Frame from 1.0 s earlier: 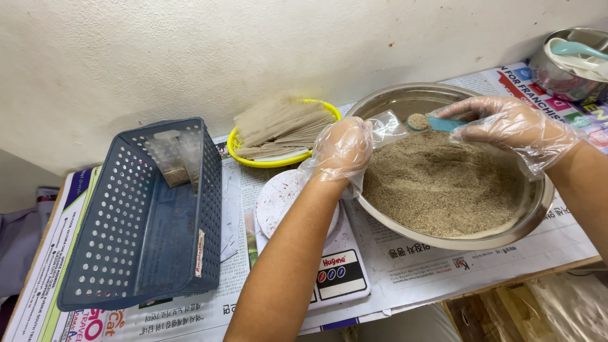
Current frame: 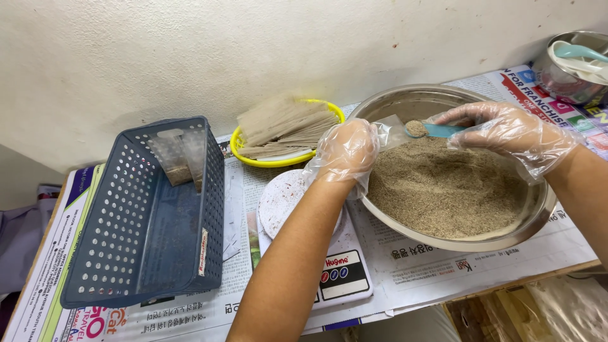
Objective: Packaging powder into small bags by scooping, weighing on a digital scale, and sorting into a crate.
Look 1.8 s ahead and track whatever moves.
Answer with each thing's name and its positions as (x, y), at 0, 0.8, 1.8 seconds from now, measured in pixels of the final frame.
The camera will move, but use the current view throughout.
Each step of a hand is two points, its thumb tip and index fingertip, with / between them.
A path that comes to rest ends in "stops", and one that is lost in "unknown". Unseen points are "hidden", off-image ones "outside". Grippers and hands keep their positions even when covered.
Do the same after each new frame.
blue measuring scoop: (435, 130) (417, 110) (436, 138)
small clear plastic bag: (388, 134) (409, 131) (389, 131)
left hand: (376, 127)/(368, 144) (402, 150)/(422, 124) (403, 144)/(402, 123)
right hand: (452, 143)/(436, 124) (443, 117)/(422, 96) (421, 106)/(404, 96)

